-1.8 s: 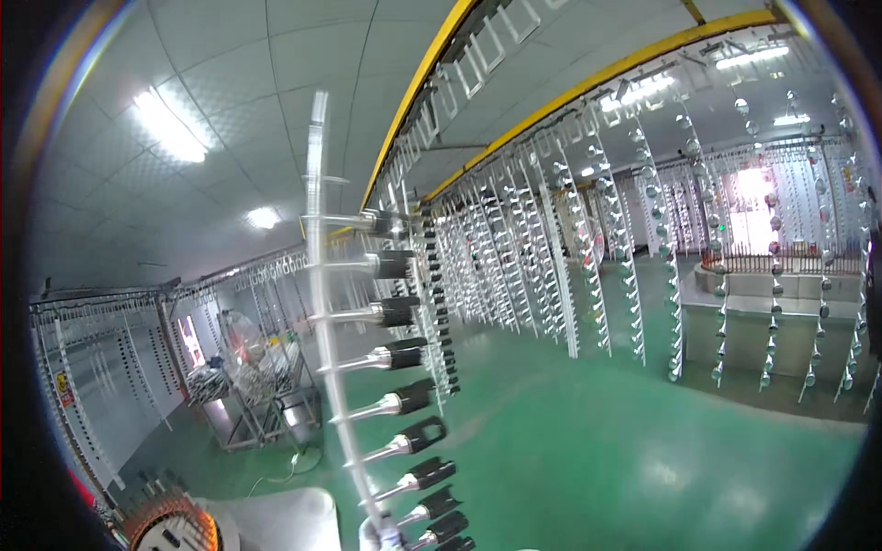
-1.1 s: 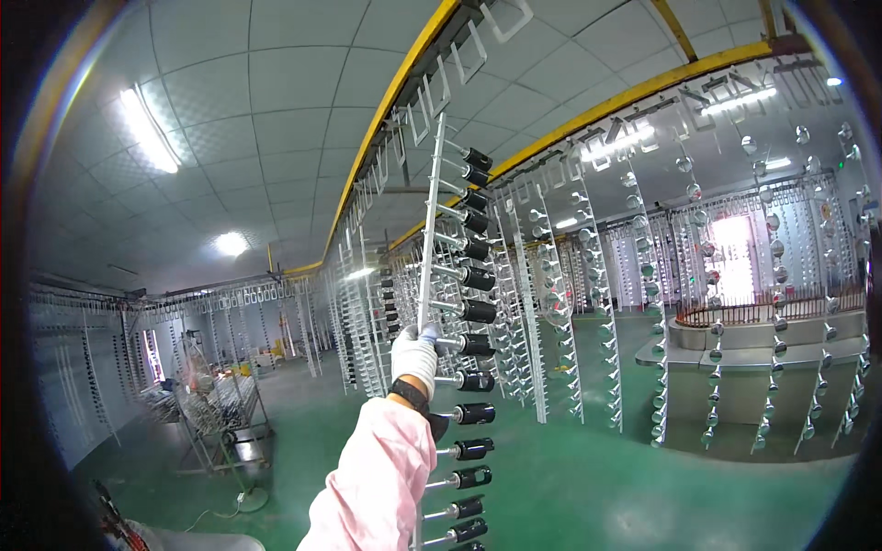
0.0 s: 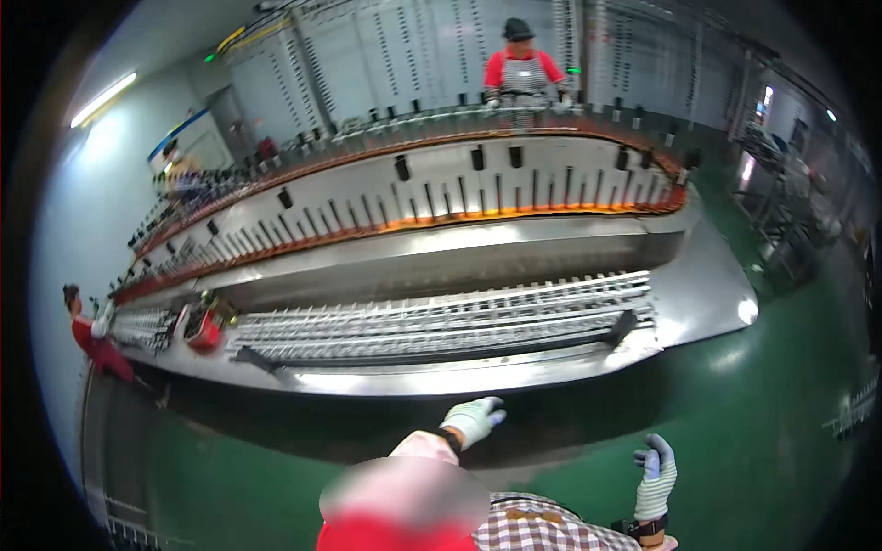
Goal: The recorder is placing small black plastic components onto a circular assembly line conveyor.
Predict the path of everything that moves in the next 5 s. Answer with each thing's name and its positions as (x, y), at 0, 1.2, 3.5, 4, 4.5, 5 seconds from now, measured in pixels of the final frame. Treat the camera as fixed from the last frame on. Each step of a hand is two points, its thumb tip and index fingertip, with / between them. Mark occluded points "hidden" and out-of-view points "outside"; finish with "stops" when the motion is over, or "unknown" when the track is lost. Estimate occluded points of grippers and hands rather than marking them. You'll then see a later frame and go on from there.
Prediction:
long metal peg rack: (441, 351) (330, 346) (322, 396) (379, 382) (462, 247) (462, 247)
black plastic component: hidden (418, 159) (418, 159) (241, 212) (212, 210) (244, 285)
black plastic component: hidden (259, 203) (259, 203) (259, 203) (222, 203) (250, 266)
black plastic component: hidden hidden (359, 156) (359, 156) (359, 156) (462, 181)
left hand: (504, 414)/(498, 402) (237, 347)/(240, 340) (229, 327)/(236, 317) (263, 213)/(267, 217) (242, 203)/(251, 212) (280, 304)/(288, 311)
right hand: (654, 452)/(654, 438) (362, 342)/(361, 338) (427, 400)/(440, 400) (493, 401)/(509, 391) (388, 215)/(404, 196) (485, 198)/(487, 195)

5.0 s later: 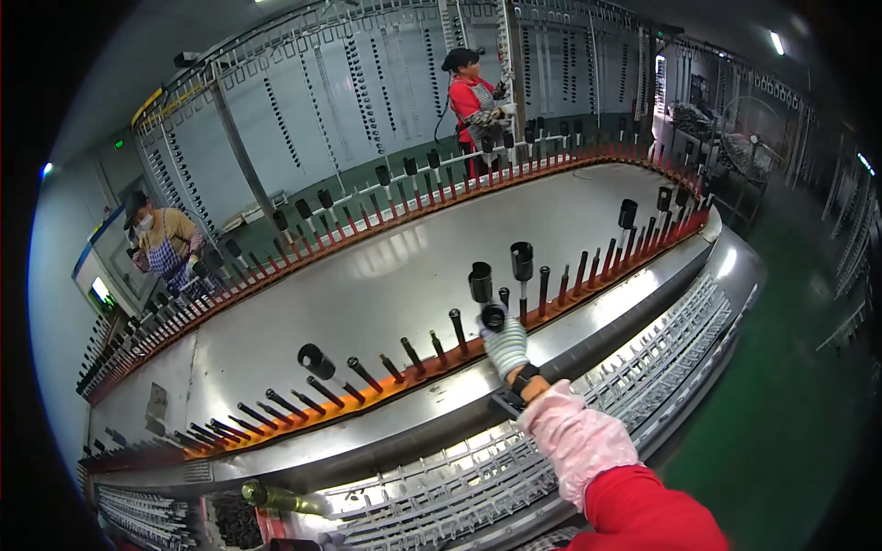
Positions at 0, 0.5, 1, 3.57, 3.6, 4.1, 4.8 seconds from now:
black plastic component: outside outside (557, 530) (695, 343) stops
black plastic component: (257, 503) outside (548, 493) (682, 365) stops
black plastic component: (492, 318) (588, 350) (628, 474) (705, 328) stops
black plastic component: (480, 281) (548, 311) (600, 457) (691, 348) stops
black plastic component: hidden hidden hidden (705, 158) (715, 160) (731, 320) (697, 319)
black plastic component: hidden hidden hidden (672, 167) (676, 171) (730, 298) (719, 301)
black plastic component: hidden hidden hidden (687, 181) (691, 184) (749, 297) (733, 289)
left hand: (332, 544)/(336, 537) (427, 542)/(424, 542) (549, 502)/(538, 496) (688, 169)/(672, 176) (697, 172)/(682, 178) (737, 290)/(728, 294) (718, 308)/(712, 312)
right hand: (496, 310)/(493, 302) (526, 359)/(515, 352) (599, 461)/(589, 466) (676, 183)/(671, 184) (682, 185)/(676, 187) (730, 288)/(725, 289) (727, 291)/(721, 289)

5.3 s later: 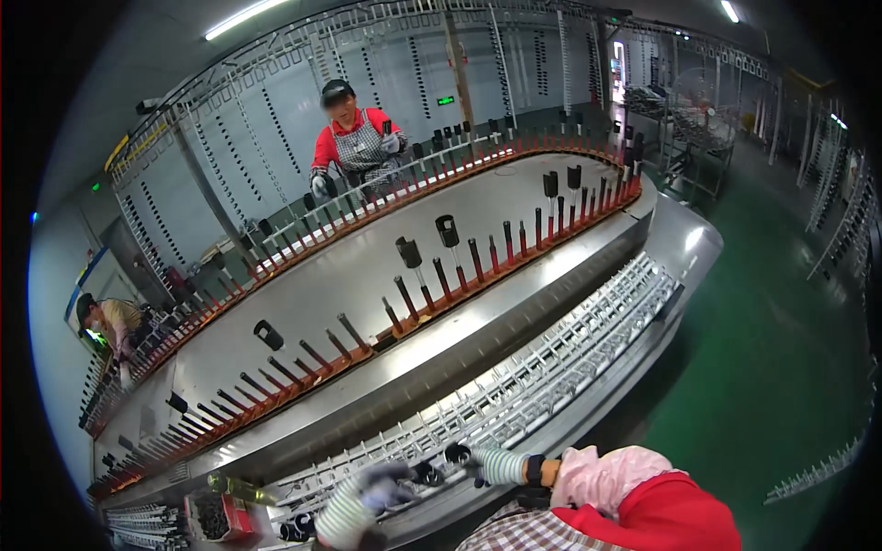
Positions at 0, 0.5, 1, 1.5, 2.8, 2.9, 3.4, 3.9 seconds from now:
black plastic component: (408, 252) (394, 266) (479, 244) (539, 417) hidden hidden hidden hidden
black plastic component: (550, 183) (550, 183) (512, 187) (580, 381) (563, 410) hidden hidden hidden
black plastic component: hidden hidden hidden hidden (617, 162) (617, 162) (605, 145) (607, 325)
black plastic component: hidden hidden hidden hidden (608, 171) (608, 171) (595, 203) (641, 258)
black plastic component: hidden hidden hidden hidden (628, 164) (628, 164) (628, 164) (619, 235)
left hand: (400, 480)/(407, 461) (403, 279)/(397, 285) (441, 303)/(426, 305) (527, 431)/(519, 425) (511, 265)/(500, 262) (504, 260)/(489, 257) (456, 239)/(450, 245) (622, 297)/(611, 304)
right hand: (474, 470)/(460, 460) (556, 277)/(551, 263) (500, 216)/(498, 215) (559, 403)/(550, 396) (595, 232)/(594, 220) (585, 216)/(587, 206) (583, 205)/(580, 203) (605, 269)/(590, 267)

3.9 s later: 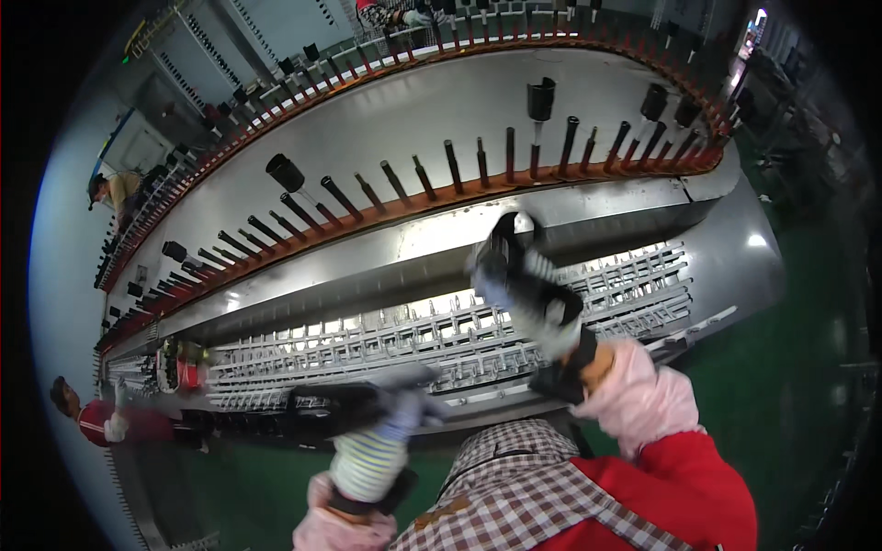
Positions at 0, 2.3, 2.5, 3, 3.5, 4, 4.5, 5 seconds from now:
long metal peg rack: (475, 410) (475, 410) (475, 410) (475, 410) (606, 346) (622, 321) (615, 315) (606, 329)
black plastic component: hidden (280, 203) (352, 241) (676, 406) (630, 311) (644, 285) (651, 281) hidden
black plastic component: hidden (720, 170) (689, 140) (663, 361) (610, 353) (610, 287) (626, 286) (626, 286)
black plastic component: hidden (746, 107) (746, 107) (748, 276) (680, 300) (662, 281) stops
black plastic component: hidden hidden hidden hidden hidden hidden (738, 96) (704, 79)
left hand: (403, 380)/(417, 363) (325, 192)/(324, 196) (340, 193)/(327, 186) (716, 371)/(703, 354) (666, 322)/(662, 323) (673, 296)/(670, 299) (669, 289)/(663, 283) (650, 302)/(644, 298)
right hand: (499, 274)/(481, 258) (739, 139)/(735, 138) (719, 121)/(718, 121) (743, 264)/(728, 266) (714, 297)/(706, 297) (707, 279)/(703, 273) (739, 149)/(737, 140) (701, 93)/(697, 90)

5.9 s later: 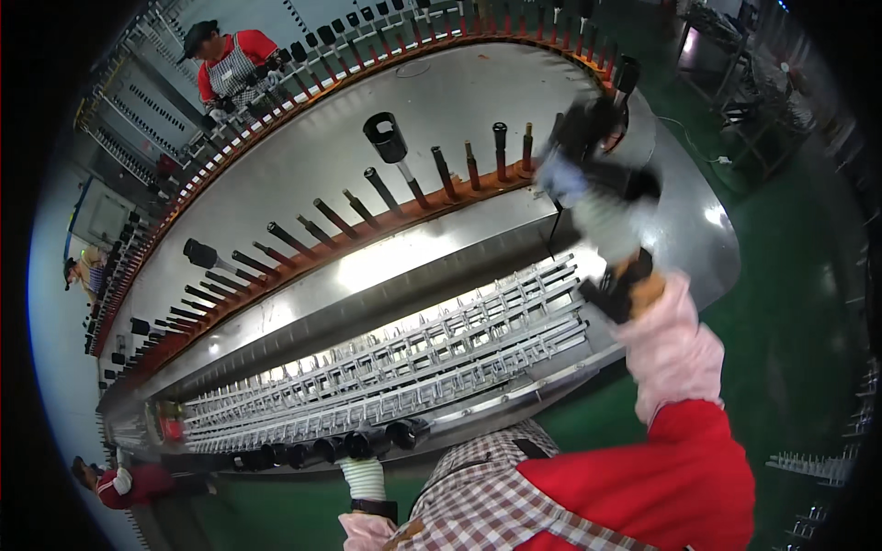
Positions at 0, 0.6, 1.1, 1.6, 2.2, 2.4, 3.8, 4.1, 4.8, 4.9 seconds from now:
long metal peg rack: (365, 452) (407, 425) (450, 408) (486, 376) (510, 359) (498, 371) (443, 357) (520, 333) outside (789, 65)
black plastic component: (627, 183) (537, 405) (598, 318) (574, 318) (575, 330) (575, 330) hidden hidden hidden hidden
black plastic component: (586, 127) (507, 365) (539, 342) (539, 342) (539, 342) (539, 342) hidden hidden hidden hidden
black plastic component: hidden hidden hidden hidden (659, 83) (648, 86) (671, 205) hidden hidden hidden
left hand: (350, 446)/(350, 437) (417, 416)/(410, 415) (464, 399)/(455, 397) (486, 387)/(479, 382) (496, 374)/(484, 369) (493, 371)/(485, 368) (476, 357)/(476, 350) (398, 340)/(398, 337) (683, 141)/(703, 142) (752, 200)/(757, 203)
right hand: (540, 191)/(533, 180) (538, 371)/(524, 374) (591, 337)/(584, 328) (621, 315)/(604, 298) (663, 118)/(667, 112) (640, 103)/(641, 97) (657, 231)/(653, 226) (695, 251)/(695, 244) (694, 315)/(699, 307) (706, 336)/(711, 329)

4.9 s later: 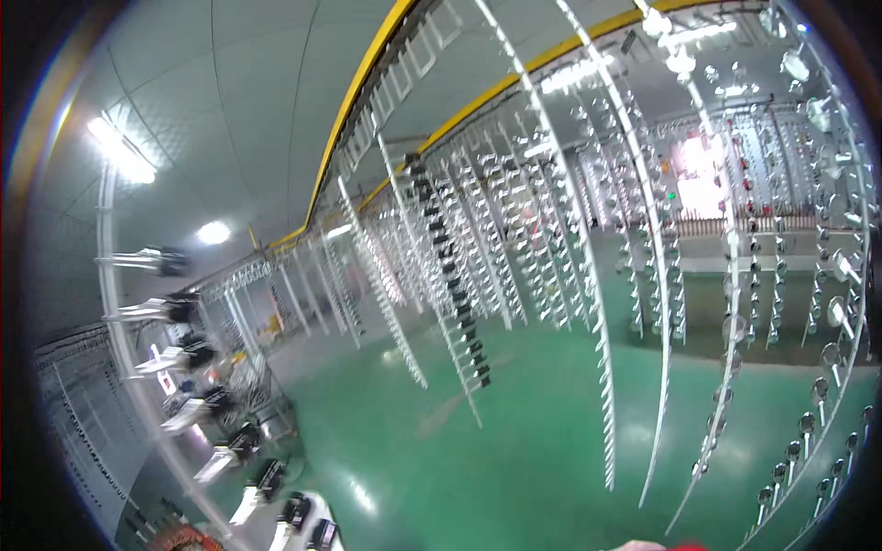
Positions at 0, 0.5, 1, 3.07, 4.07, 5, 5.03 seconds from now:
long metal peg rack: (186, 482) (476, 356) (551, 251) hidden hidden hidden hidden
left hand: outside (476, 352)/(485, 368) (548, 240)/(553, 257) unknown
right hand: outside (571, 474)/(563, 467) (645, 357)/(652, 336) unknown

